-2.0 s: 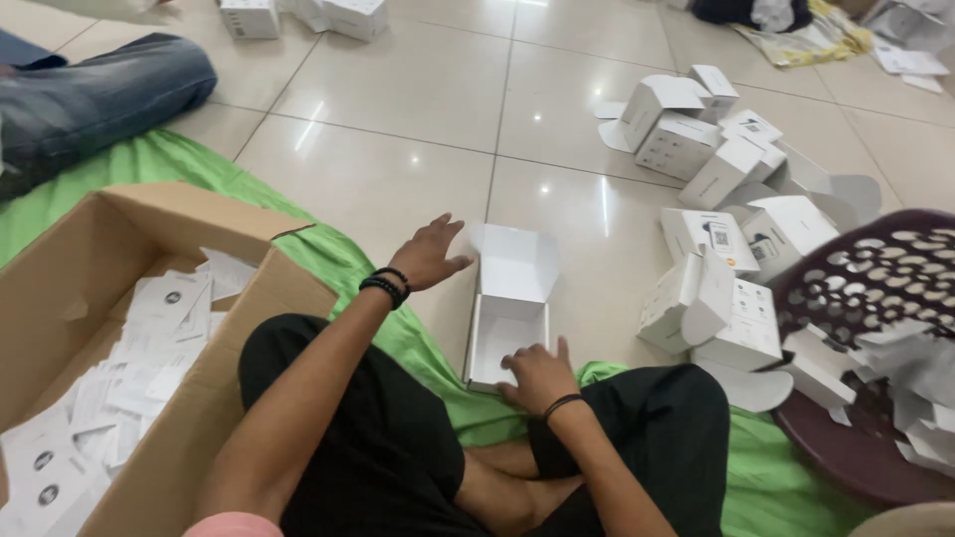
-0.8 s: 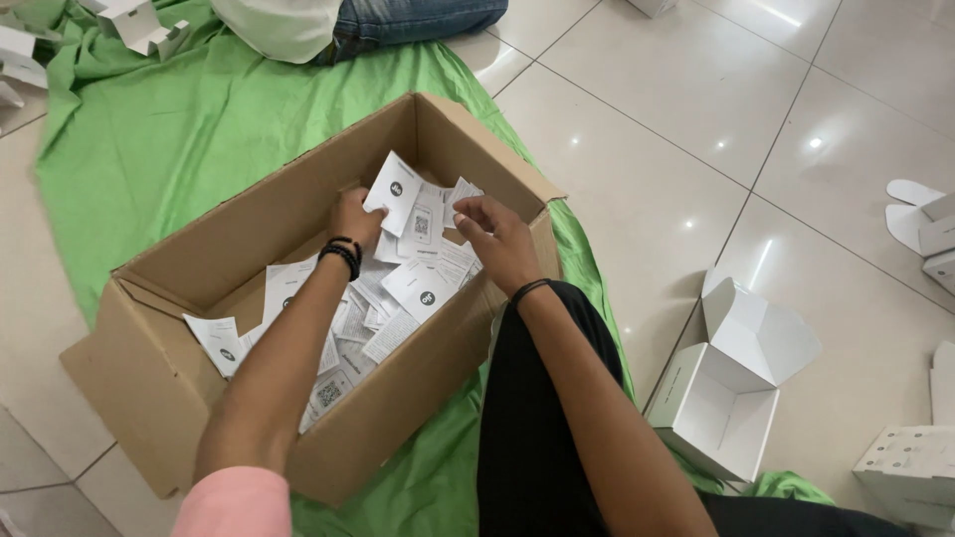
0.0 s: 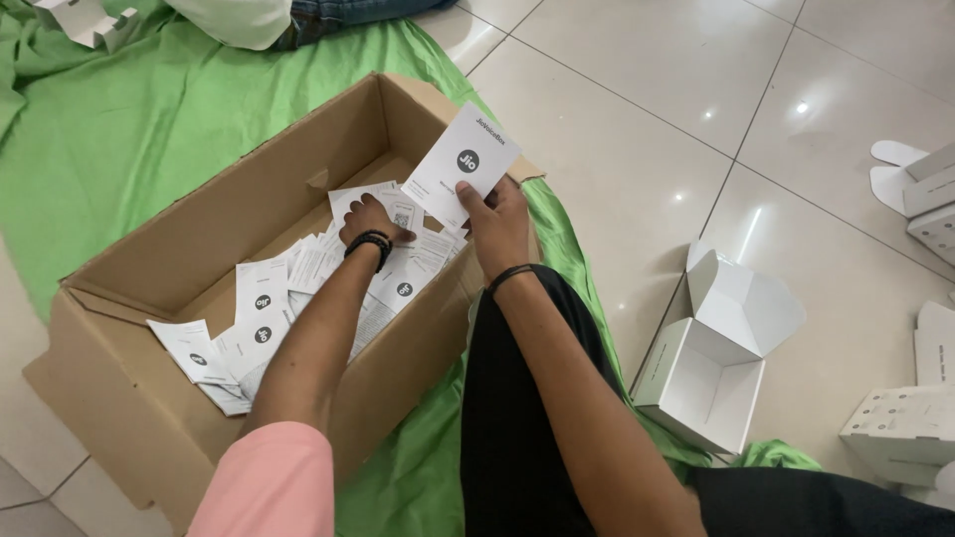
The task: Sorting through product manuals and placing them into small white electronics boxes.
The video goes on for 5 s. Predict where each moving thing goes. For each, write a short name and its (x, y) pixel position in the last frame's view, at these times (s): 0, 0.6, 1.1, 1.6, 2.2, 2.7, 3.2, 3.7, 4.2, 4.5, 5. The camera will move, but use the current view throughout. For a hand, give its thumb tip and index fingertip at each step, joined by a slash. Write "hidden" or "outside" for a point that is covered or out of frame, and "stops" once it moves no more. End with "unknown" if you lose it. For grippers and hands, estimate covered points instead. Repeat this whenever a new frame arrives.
bunch of white Jio manuals: (463, 166) (419, 195) (421, 207) (414, 217) (407, 226) (404, 226) (409, 225) (433, 204) (666, 281) (687, 364) (721, 406)
left hand: (412, 242)/(369, 205) (379, 210)/(390, 208) (254, 309)/(254, 295) (336, 344)/(314, 339) (348, 297)/(364, 265) (327, 338)/(326, 300) (343, 302)/(330, 297) (318, 283)/(323, 278) (631, 263)/(622, 252) (744, 315)/(740, 299) outside
right hand: (461, 183)/(463, 183) (441, 211)/(441, 197) (443, 218)/(442, 206) (436, 225)/(436, 217) (435, 230)/(436, 228) (433, 230)/(431, 227) (434, 229)/(435, 226) (454, 214)/(457, 210) (653, 274)/(656, 257) (675, 353)/(704, 340) outside

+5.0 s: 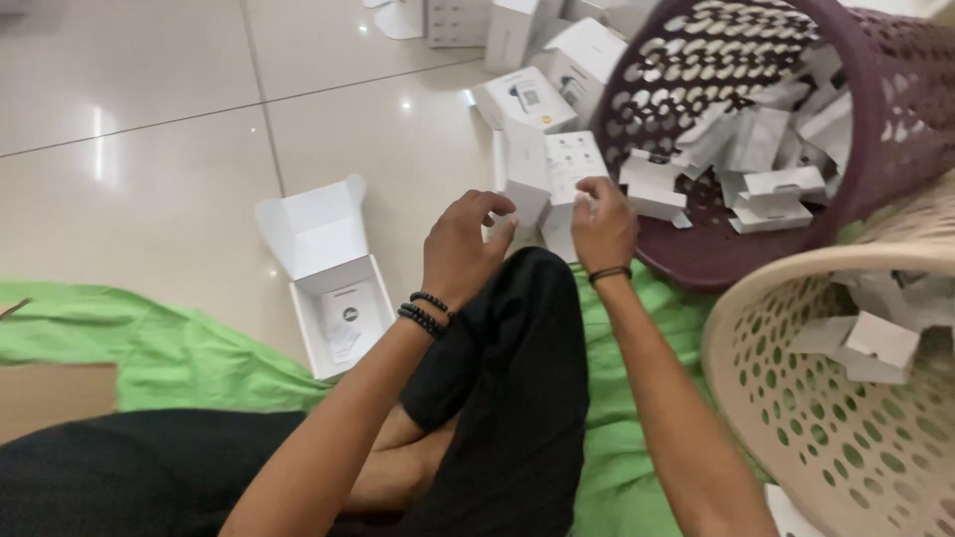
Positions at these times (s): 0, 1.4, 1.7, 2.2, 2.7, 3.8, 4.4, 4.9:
white slotted cardboard insert: (652, 188) (328, 302) (351, 315) (367, 324) (367, 324) (367, 324) (367, 324) hidden
white cardboard insert with round hole: hidden hidden hidden hidden (869, 352) (580, 343) (370, 294) (368, 298)
left hand: (513, 221)/(508, 214) (323, 328)/(292, 314) (311, 327)/(266, 306) (487, 292)/(471, 249) (778, 423)/(791, 383) (510, 282)/(547, 316) (305, 277)/(304, 249) (348, 320)/(320, 276)
right hand: (579, 196)/(580, 186) (354, 275)/(346, 263) (363, 287)/(345, 284) (510, 265)/(502, 248) (814, 332)/(845, 319) (654, 349)/(635, 337) (389, 233)/(393, 207) (395, 283)/(363, 246)

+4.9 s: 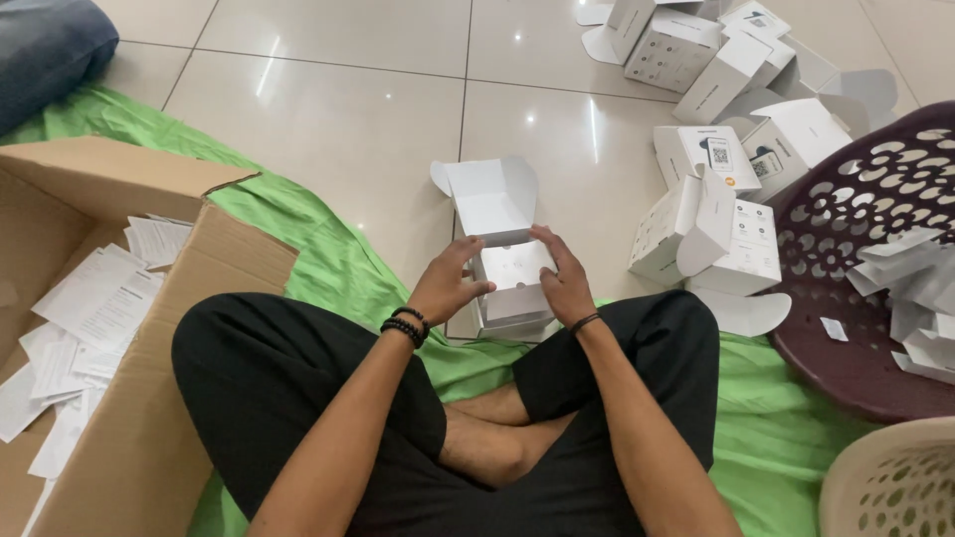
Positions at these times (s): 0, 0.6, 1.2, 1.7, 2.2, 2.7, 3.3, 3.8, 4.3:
small white electronics box: (504, 268) (505, 263) (510, 247) (512, 274) (509, 230) (518, 253) (505, 231) (480, 207) (511, 15)
left hand: (493, 287)/(481, 241) (483, 262)/(470, 214) (440, 167)/(469, 184) (485, 242)/(481, 232) (489, 249)/(476, 218) (486, 223)/(476, 207) (470, 258)/(465, 222) (420, 254)/(399, 222) (417, 289)/(400, 241)
right hand: (545, 272)/(533, 230) (534, 303)/(550, 243) (605, 179)/(559, 188) (558, 240)/(552, 223) (531, 259)/(548, 228) (567, 234)/(571, 211) (537, 260)/(555, 211) (489, 277)/(459, 268) (508, 188)/(517, 178)

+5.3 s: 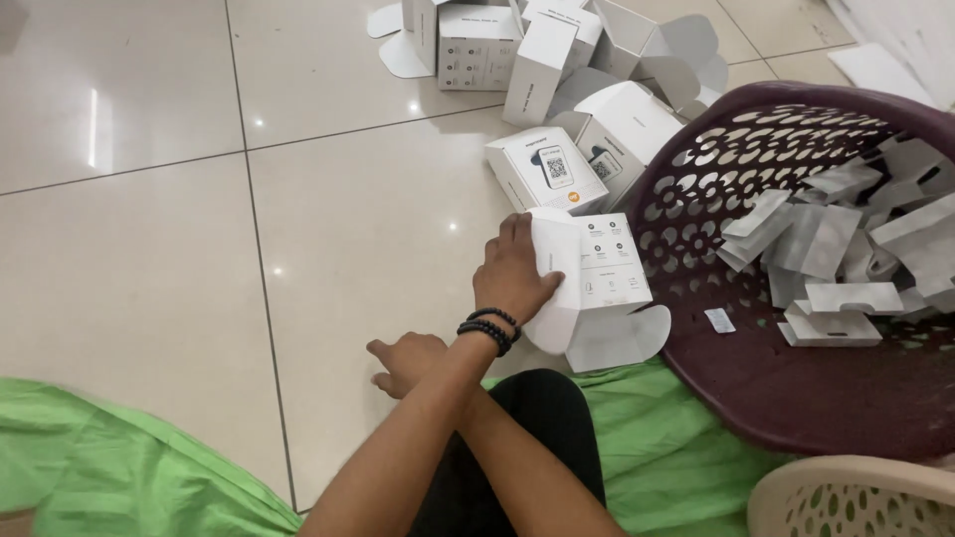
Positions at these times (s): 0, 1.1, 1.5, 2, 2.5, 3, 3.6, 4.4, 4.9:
small white electronics box: (549, 276) (454, 309) (380, 388) (358, 414) (343, 411) (349, 387) (366, 372) stops
left hand: (562, 279)/(528, 220) (396, 321)/(392, 321) (325, 362)/(337, 357) (319, 394)/(296, 416) (176, 377)/(308, 401) (340, 370)/(331, 321) outside outside outside
right hand: (380, 383)/(377, 348) (475, 289)/(491, 265) (410, 329)/(411, 306) (403, 330)/(413, 305) (395, 320)/(393, 313) (385, 376)/(388, 328) outside outside outside

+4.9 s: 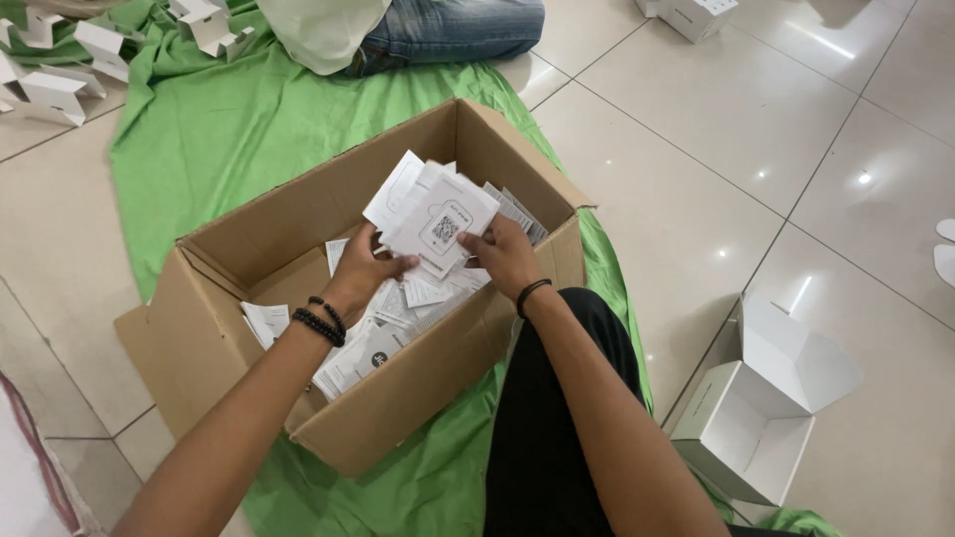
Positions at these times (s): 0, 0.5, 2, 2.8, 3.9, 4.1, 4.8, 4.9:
small white electronics box: (754, 415) (754, 415) (754, 415) (754, 415) (754, 415) (754, 415) (739, 401) (752, 411)
bunch of white Jio manuals: (442, 224) (455, 219) (499, 200) (526, 203) (548, 231) (666, 272) (730, 412) (701, 408)
unfolded white instruction sheet: (397, 194) (407, 190) (356, 254) (261, 286) (261, 286) (261, 286) hidden hidden
left hand: (417, 261)/(404, 229) (424, 261)/(418, 240) (335, 284)/(328, 265) (431, 243)/(445, 221) (543, 185)/(549, 169) (649, 198)/(656, 191) (731, 372)/(742, 349) (735, 383)/(749, 356)
right hand: (459, 237)/(457, 228) (464, 231)/(493, 195) (509, 217)/(512, 199) (542, 212)/(531, 204) (568, 230)/(576, 210) (658, 270)/(667, 255) (731, 407)/(752, 396) (701, 403)/(725, 391)

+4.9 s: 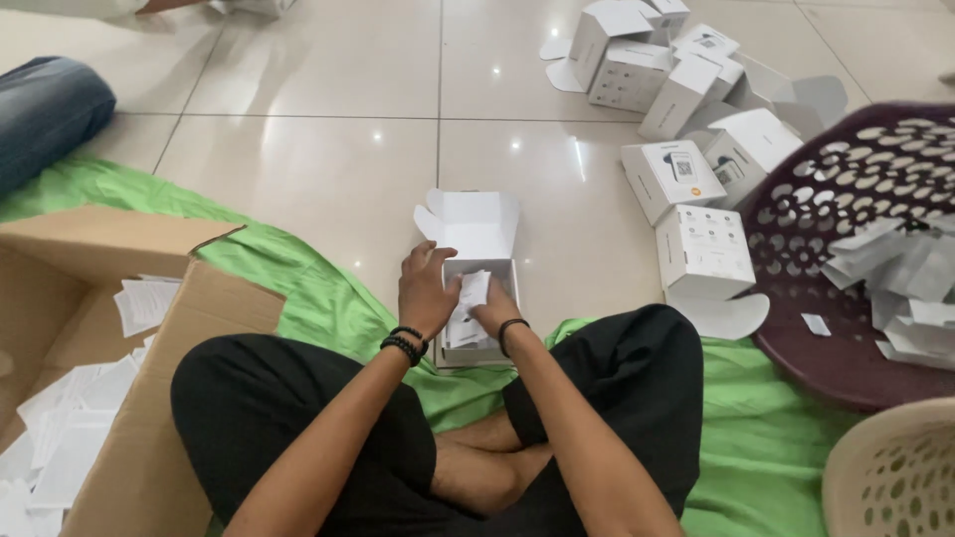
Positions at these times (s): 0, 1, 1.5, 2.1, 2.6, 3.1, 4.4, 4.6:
bunch of white Jio manuals: (470, 310) (483, 330) (483, 330) (483, 330) (483, 330) (483, 330) hidden hidden
white slotted cardboard insert: hidden (876, 241) (759, 207) (502, 282) (500, 292) (499, 290) (547, 312) (547, 312)
left hand: (459, 280)/(452, 253) (704, 273)/(710, 256) (674, 239)/(654, 219) (478, 263)/(488, 254) (474, 280)/(484, 264) (462, 281)/(469, 268) outside outside
right hand: (472, 304)/(484, 280) (822, 256)/(837, 240) (761, 271)/(764, 251) (599, 298)/(587, 284) (588, 301)/(579, 293) (526, 381)/(512, 343) outside outside

